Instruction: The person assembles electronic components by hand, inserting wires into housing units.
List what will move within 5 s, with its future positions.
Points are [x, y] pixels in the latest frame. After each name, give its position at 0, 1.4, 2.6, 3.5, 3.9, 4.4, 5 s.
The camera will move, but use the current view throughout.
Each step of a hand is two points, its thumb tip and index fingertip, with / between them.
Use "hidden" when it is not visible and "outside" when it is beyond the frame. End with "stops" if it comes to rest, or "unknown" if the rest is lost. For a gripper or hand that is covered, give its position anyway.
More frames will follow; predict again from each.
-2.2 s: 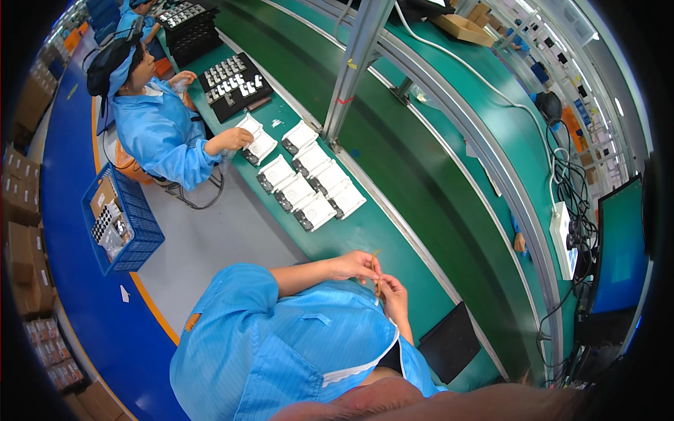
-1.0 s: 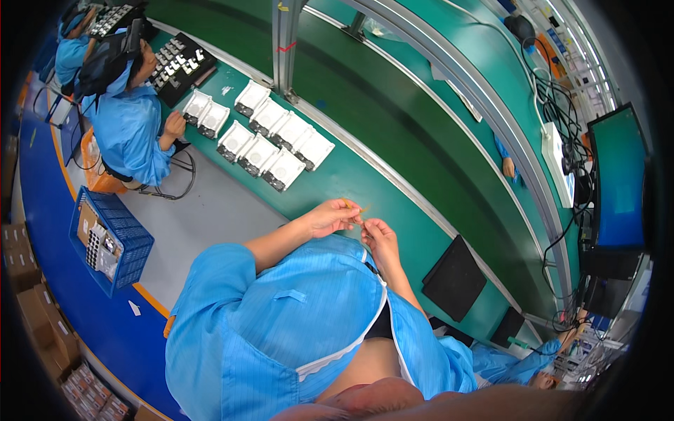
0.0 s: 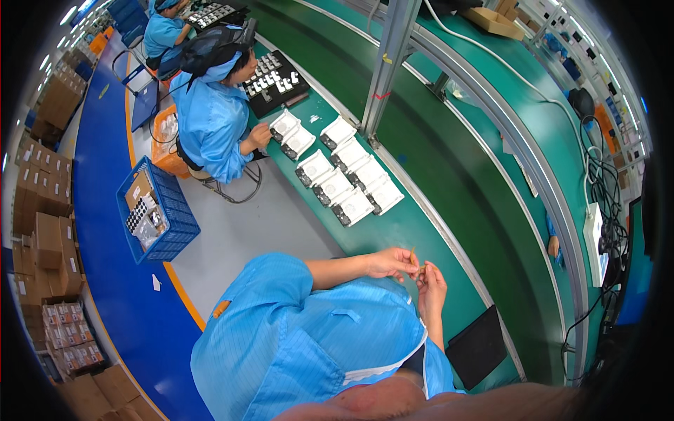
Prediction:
yellow rubber band: [420, 270] [432, 268] [438, 262] [410, 279] [409, 270] [414, 278] [414, 282]
left hand: [415, 269]/[416, 270] [412, 278]/[414, 281] [409, 261]/[415, 264] [404, 260]/[405, 256] [404, 268]/[405, 266] [410, 275]/[410, 273] [409, 280]/[409, 279]
right hand: [430, 267]/[425, 264] [459, 265]/[454, 260] [462, 265]/[458, 259] [423, 287]/[420, 282] [408, 275]/[408, 270] [418, 278]/[420, 272] [417, 283]/[417, 278]

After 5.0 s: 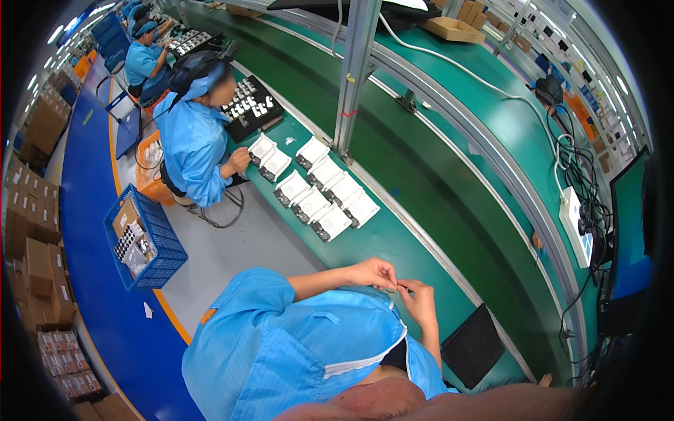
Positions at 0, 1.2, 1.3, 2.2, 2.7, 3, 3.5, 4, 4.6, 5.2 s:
yellow rubber band: [396, 288] [395, 293] [396, 294] [396, 278] [400, 279] [398, 277] [400, 276] [399, 274] [389, 278] [384, 280]
left hand: [391, 287]/[391, 286] [391, 291]/[391, 289] [391, 292]/[392, 289] [391, 277]/[393, 274] [382, 276]/[380, 275] [373, 269]/[372, 269] [381, 270]/[381, 272] [362, 257]/[362, 259] [376, 275]/[375, 275] [380, 275]/[379, 277]
right hand: [399, 289]/[399, 285] [396, 294]/[396, 291] [397, 294]/[397, 291] [396, 279]/[396, 278] [415, 289]/[418, 288] [420, 288]/[422, 289] [416, 282]/[418, 282] [435, 290]/[438, 290] [401, 285]/[402, 283] [388, 286]/[389, 279]

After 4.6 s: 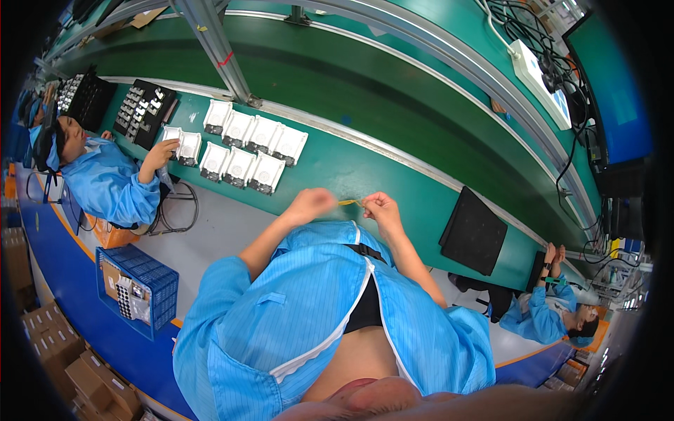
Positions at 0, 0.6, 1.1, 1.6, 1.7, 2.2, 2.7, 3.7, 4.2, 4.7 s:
left hand: [332, 205]/[332, 205] [334, 205]/[335, 208] [330, 191]/[331, 196] [305, 174]/[307, 177] [305, 175]/[308, 178] [333, 189]/[335, 193] [328, 185]/[330, 189] [328, 185]/[329, 188] [328, 187]/[328, 187] [347, 209]/[354, 204]
right hand: [364, 203]/[365, 201] [349, 213]/[347, 204] [350, 215]/[347, 215] [357, 216]/[354, 218] [357, 215]/[355, 218] [356, 201]/[350, 208] [351, 210]/[348, 212] [362, 205]/[361, 197] [367, 199]/[367, 195] [366, 205]/[364, 199]

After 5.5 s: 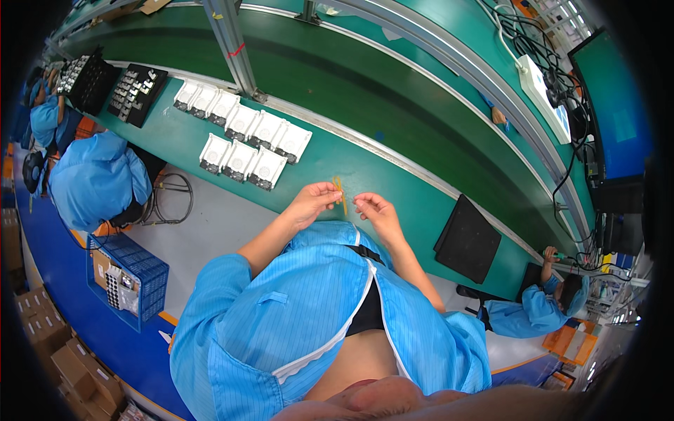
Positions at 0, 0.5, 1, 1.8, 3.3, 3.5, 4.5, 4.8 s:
yellow rubber band: [341, 194] [343, 191] [350, 199] [347, 209] [348, 212] stops
left hand: [338, 194]/[340, 192] [342, 198]/[343, 194] [345, 209]/[341, 204] [343, 212]/[343, 206] [342, 214]/[343, 212] stops
right hand: [359, 204]/[357, 198] [348, 211]/[347, 206] [359, 202]/[362, 187] [349, 215]/[353, 209] [348, 217]/[355, 217] stops

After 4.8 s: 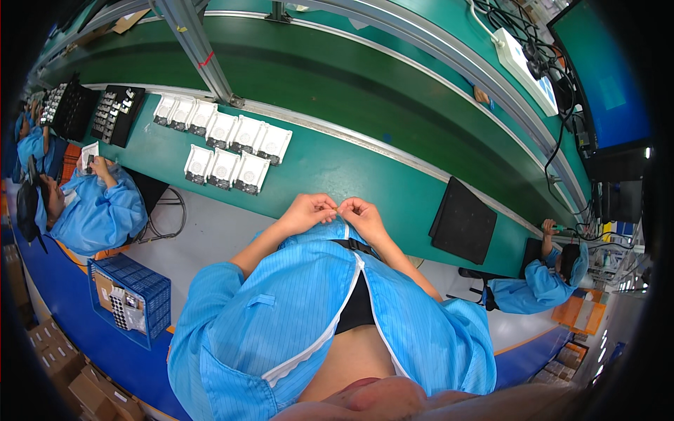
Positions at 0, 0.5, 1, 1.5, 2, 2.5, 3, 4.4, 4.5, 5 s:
right hand: [340, 210]/[339, 210] [340, 211]/[341, 211] [339, 210]/[337, 211] [343, 207]/[341, 207] [340, 206]/[343, 208] [355, 198]/[354, 200] [348, 197]/[348, 199] [342, 216]/[342, 215] stops

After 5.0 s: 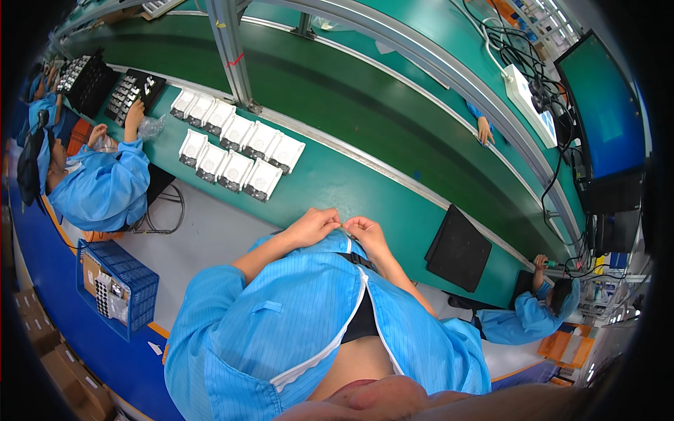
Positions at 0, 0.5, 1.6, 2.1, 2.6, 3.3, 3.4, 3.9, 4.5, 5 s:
yellow rubber band: [343, 225] [344, 226] [338, 224] [355, 222] [347, 228] [352, 219] [350, 220] [344, 217] [344, 211] [345, 217]
left hand: [337, 227]/[335, 224] [337, 227]/[335, 224] [338, 227]/[337, 224] [340, 228]/[340, 226] [339, 226]/[339, 225] [338, 222]/[338, 223] [339, 223]/[337, 223] [336, 217]/[337, 218] [326, 204]/[325, 201] [338, 219]/[339, 218]
right hand: [345, 227]/[345, 226] [345, 227]/[345, 226] [350, 223]/[350, 225] [367, 218]/[370, 224] [351, 223]/[352, 224] [367, 216]/[366, 217] [363, 217]/[362, 218] [349, 223]/[348, 216] [365, 217]/[368, 216] [351, 219]/[353, 214]

